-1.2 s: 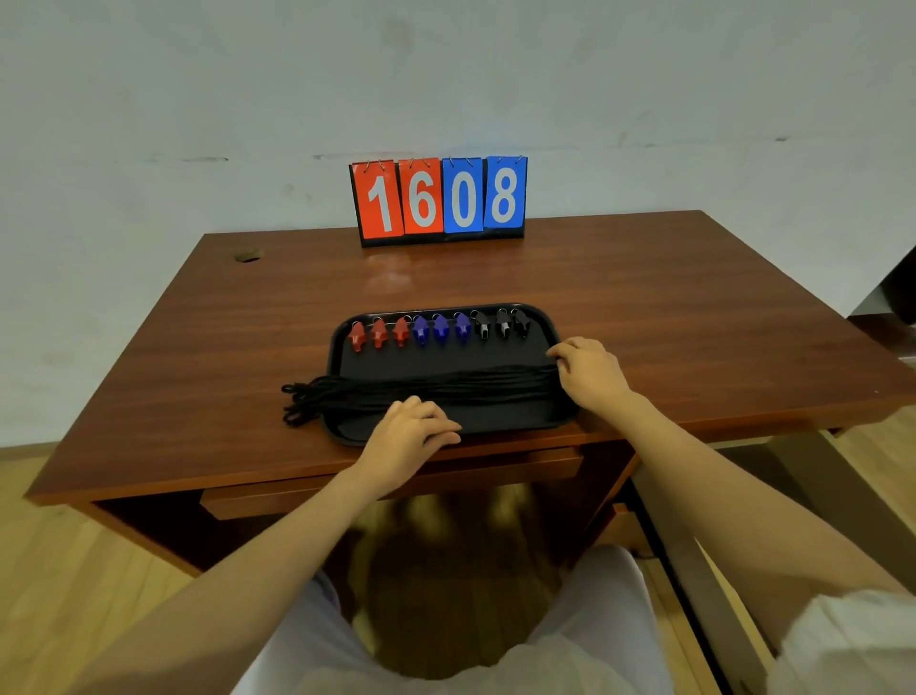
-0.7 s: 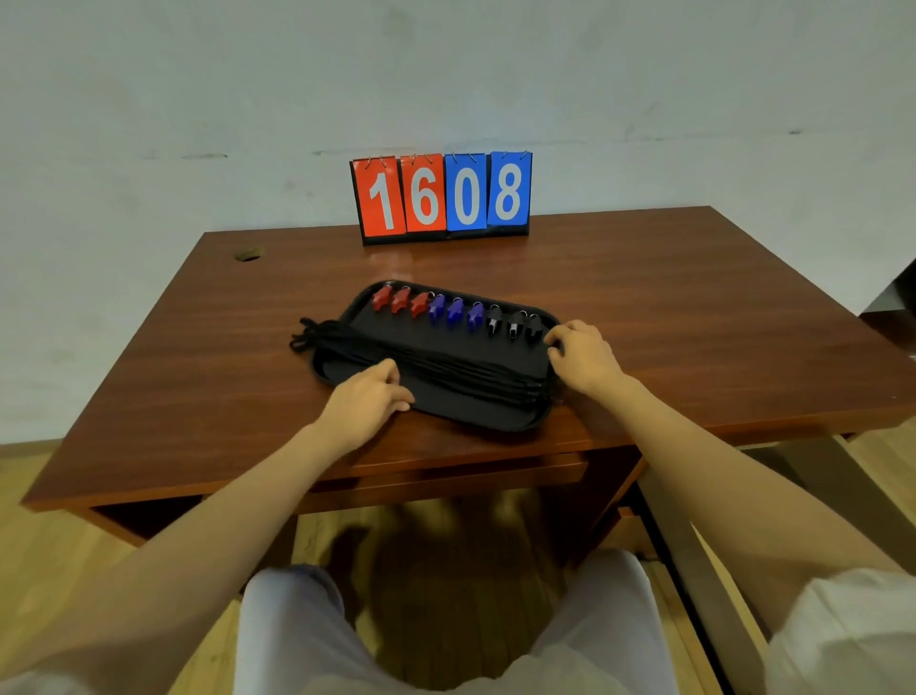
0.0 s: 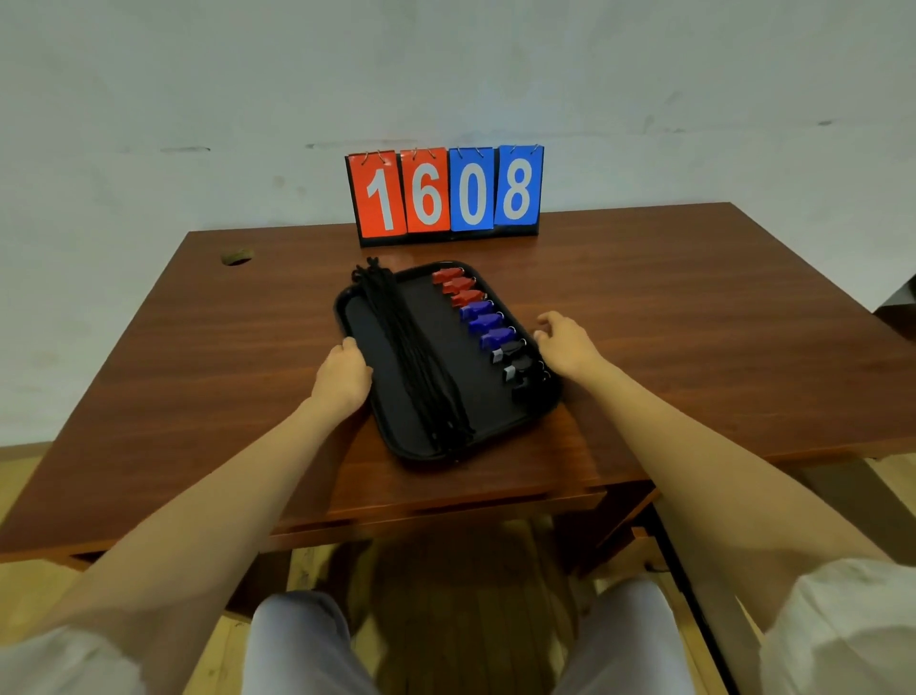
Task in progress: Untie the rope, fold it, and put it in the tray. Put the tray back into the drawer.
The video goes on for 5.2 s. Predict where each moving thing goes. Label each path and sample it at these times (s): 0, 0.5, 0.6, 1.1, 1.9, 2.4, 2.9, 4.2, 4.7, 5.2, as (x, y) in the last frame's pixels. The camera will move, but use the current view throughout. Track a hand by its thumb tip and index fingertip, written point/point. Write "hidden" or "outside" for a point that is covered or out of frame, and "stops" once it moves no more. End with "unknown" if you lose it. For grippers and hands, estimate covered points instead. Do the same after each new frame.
black tray with ropes and whistles: (445, 358) (460, 344) (460, 342) (514, 321) (855, 494) outside outside (862, 603) (837, 579) (818, 576)
left hand: (367, 367)/(355, 350) (380, 327)/(382, 325) (381, 323)/(384, 319) (433, 297)/(433, 286) (718, 414)/(713, 394) (874, 608)/(851, 567) (826, 600)/(815, 581) (754, 543)/(740, 519) (748, 548)/(728, 510) (774, 578)/(754, 565)
right hand: (539, 330)/(540, 320) (540, 312)/(536, 311) (541, 311)/(536, 311) (603, 295)/(596, 292) outside outside outside outside outside outside/(906, 531)

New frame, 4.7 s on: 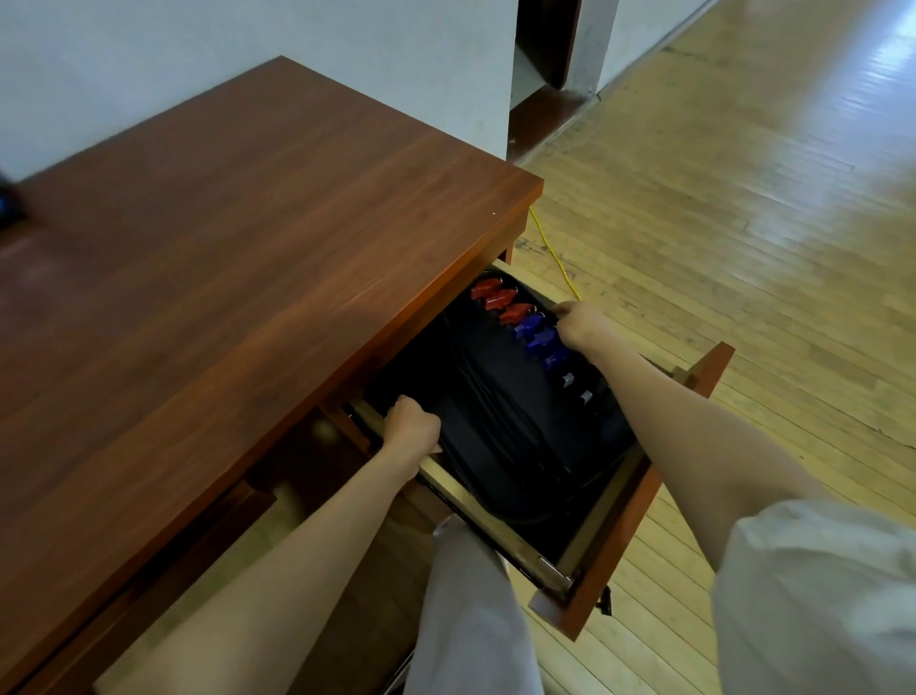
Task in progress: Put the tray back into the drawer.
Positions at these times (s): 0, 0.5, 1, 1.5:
black tray with ropes and whistles: (501, 394) (496, 397) (485, 412) (480, 415)
left hand: (425, 425)/(407, 397) (457, 433)/(450, 427) (476, 446)/(469, 434) (474, 444)/(468, 435)
right hand: (576, 327)/(557, 308) (556, 329)/(540, 309) (542, 341)/(532, 335) (539, 350)/(528, 335)

